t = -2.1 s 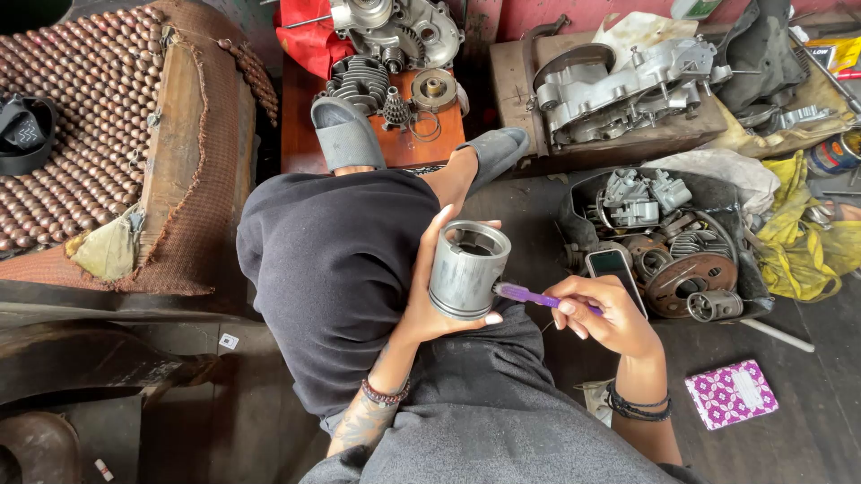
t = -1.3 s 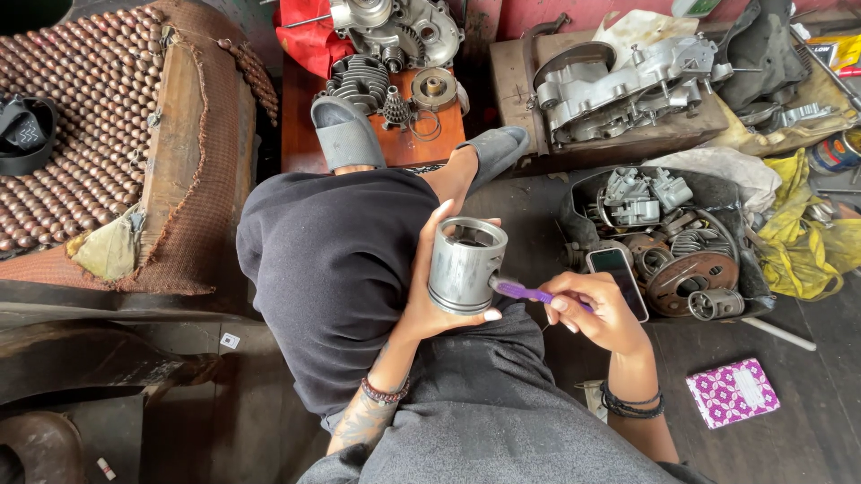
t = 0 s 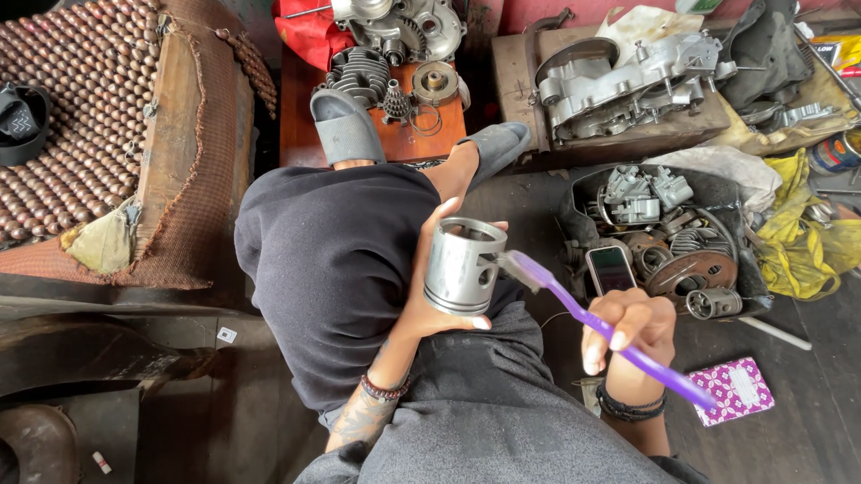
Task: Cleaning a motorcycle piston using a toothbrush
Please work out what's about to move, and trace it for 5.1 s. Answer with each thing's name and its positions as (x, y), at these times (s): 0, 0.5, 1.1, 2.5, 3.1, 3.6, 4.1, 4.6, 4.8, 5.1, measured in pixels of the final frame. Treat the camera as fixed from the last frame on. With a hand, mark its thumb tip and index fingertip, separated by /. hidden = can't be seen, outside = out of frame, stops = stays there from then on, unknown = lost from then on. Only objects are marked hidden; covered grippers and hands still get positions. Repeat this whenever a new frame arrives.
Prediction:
silver metal piston: (463, 266) (463, 260) (462, 260) (497, 297) (500, 296) (510, 299) (500, 295) stops
purple toothbrush: (603, 329) (626, 309) (616, 307) (677, 277) (659, 276) (653, 308) (642, 304) (653, 294) (663, 293) (638, 297)
left hand: (493, 330)/(458, 201) (495, 321)/(449, 196) (498, 323)/(453, 202) (485, 324)/(500, 259) (490, 322)/(498, 256) (496, 336)/(507, 263) (498, 338)/(498, 257) stops
right hand: (633, 348)/(616, 346) (657, 329)/(628, 313) (649, 333)/(620, 320) (721, 300)/(673, 280) (676, 288)/(632, 280) (659, 309)/(614, 310) (650, 301)/(611, 316) (672, 289)/(644, 295) (682, 286)/(659, 289) (639, 288)/(609, 298)

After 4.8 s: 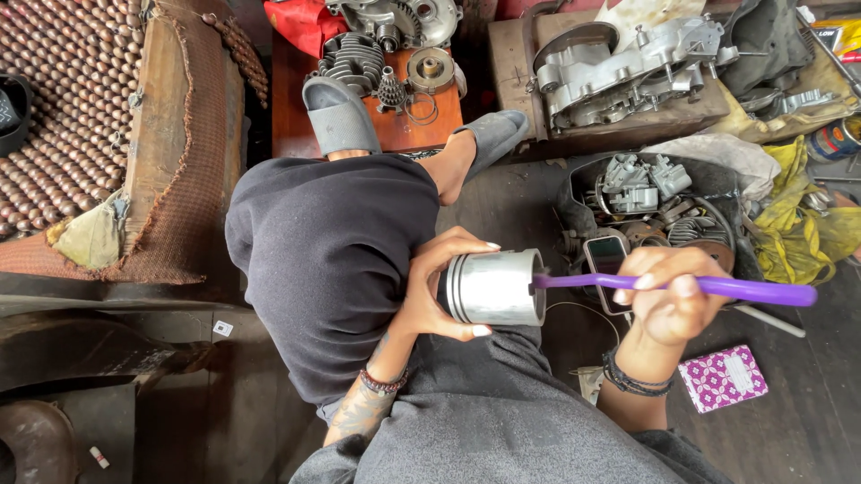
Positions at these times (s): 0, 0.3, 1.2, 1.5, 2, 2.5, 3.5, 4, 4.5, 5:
purple toothbrush: (665, 284) (639, 288) (648, 282) (633, 283) (664, 284) (659, 285) (644, 278) (644, 274) (673, 277) (635, 276)
right hand: (685, 277)/(661, 280) (641, 280)/(610, 289) (668, 293)/(622, 287) (628, 296)/(595, 279) (701, 306)/(654, 285) (653, 292)/(648, 281) (628, 282)/(624, 273) (627, 271)/(620, 272) (674, 282)/(665, 272) (618, 277)/(600, 275)

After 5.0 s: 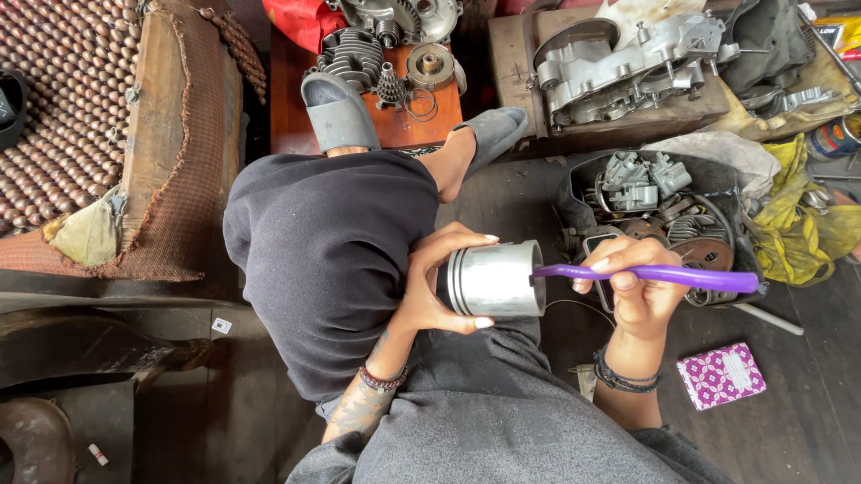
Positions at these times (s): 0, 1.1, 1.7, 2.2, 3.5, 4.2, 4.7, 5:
purple toothbrush: (635, 273) (658, 264) (632, 284) (622, 288) (633, 292) (629, 303) (646, 280) (626, 283)
left hand: (493, 321)/(495, 242) (491, 321)/(494, 241) (497, 308)/(491, 239) stops
right hand: (618, 274)/(599, 272) (702, 268)/(671, 262) (640, 303)/(593, 282) (598, 292)/(571, 278) (611, 297)/(610, 278) (595, 295)/(590, 289) (645, 275)/(636, 266) (604, 280)/(599, 268)

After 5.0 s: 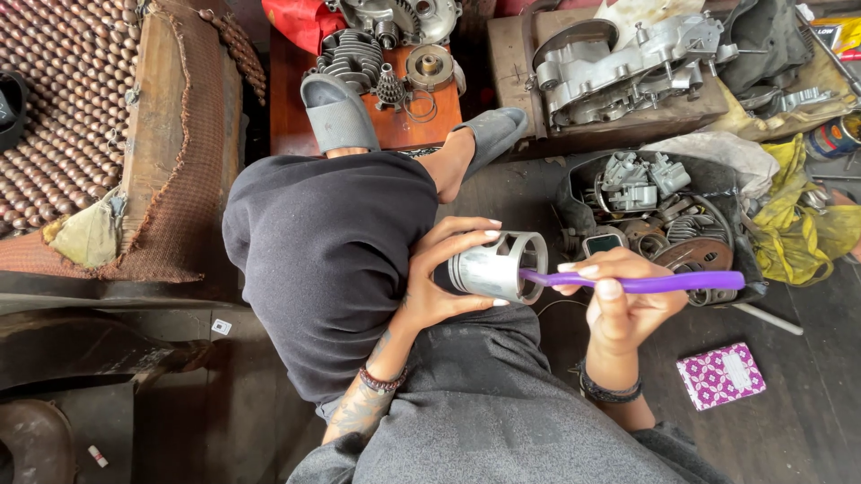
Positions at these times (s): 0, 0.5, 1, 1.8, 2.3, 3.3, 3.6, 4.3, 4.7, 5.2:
purple toothbrush: (624, 284) (634, 281) (639, 279) (629, 276) (637, 279) (643, 278) (622, 276) (650, 263) (651, 268) (638, 272)
right hand: (602, 281)/(598, 269) (613, 273)/(595, 272) (640, 273)/(621, 273) (625, 268)/(597, 268) (634, 273)/(608, 270) (635, 283)/(618, 267) (595, 278)/(585, 264) (670, 263)/(640, 258) (662, 270)/(637, 267) (649, 271)/(625, 266)

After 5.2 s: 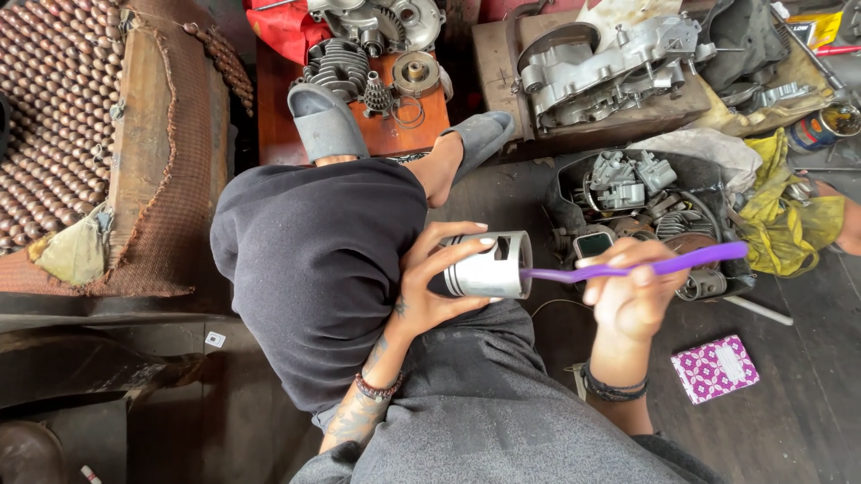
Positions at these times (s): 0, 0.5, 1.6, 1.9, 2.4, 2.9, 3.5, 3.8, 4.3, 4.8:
silver metal piston: (488, 265) (491, 263) (491, 350) (511, 345) (460, 328) (504, 315) (472, 326) (478, 330) (487, 303) (477, 303)
purple toothbrush: (630, 270) (637, 268) (691, 257) (672, 296) (620, 273) (612, 280) (600, 316) (611, 299) (610, 292) (591, 297)
left hand: (494, 292)/(490, 243) (497, 290)/(494, 242) (508, 376)/(493, 288) (533, 396)/(514, 282) (399, 324)/(502, 241) (500, 411)/(483, 245) (466, 425)/(449, 232) (478, 428)/(456, 239) (501, 387)/(458, 210) (499, 370)/(450, 217)
right hand: (640, 269)/(617, 265) (652, 267)/(629, 266) (735, 266)/(731, 250) (720, 294)/(717, 288) (670, 284)/(653, 274) (650, 276)/(638, 274) (634, 305)/(621, 316) (651, 293)/(639, 296) (655, 272)/(642, 282) (627, 280)/(614, 288)

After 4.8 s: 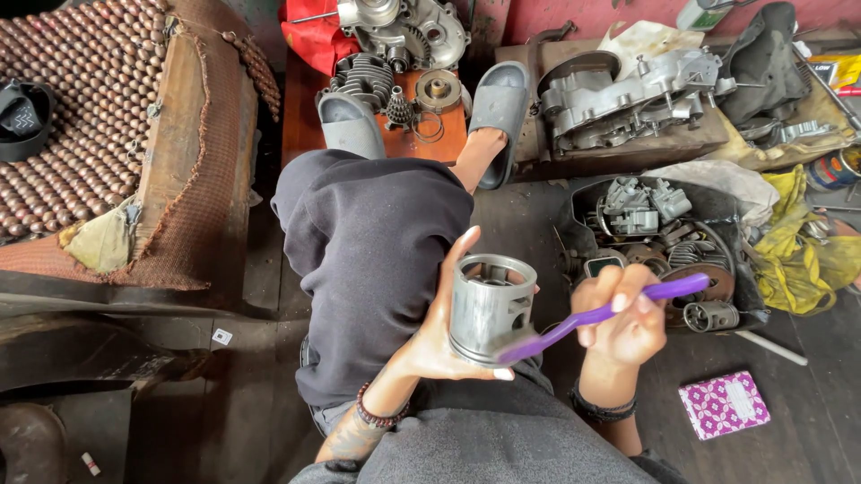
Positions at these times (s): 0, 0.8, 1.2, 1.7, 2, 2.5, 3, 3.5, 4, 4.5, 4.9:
purple toothbrush: (603, 313) (621, 311) (605, 307) (589, 326) (588, 326) (591, 310) (584, 336) (597, 320) (602, 312) (596, 317) (600, 308)
left hand: (509, 378)/(469, 226) (476, 407)/(497, 242) (470, 400)/(486, 240) (484, 395)/(476, 236) (491, 398)/(480, 235) (484, 394)/(477, 233) (501, 381)/(482, 235) (485, 392)/(479, 233) stops
right hand: (640, 298)/(626, 306) (660, 299)/(645, 307) (640, 304)/(628, 309) (627, 312)/(611, 321) (624, 318)/(608, 326) (629, 302)/(615, 310) (621, 323)/(607, 336) (635, 310)/(619, 319) (637, 304)/(624, 311) (632, 304)/(617, 312) (637, 297)/(621, 305)

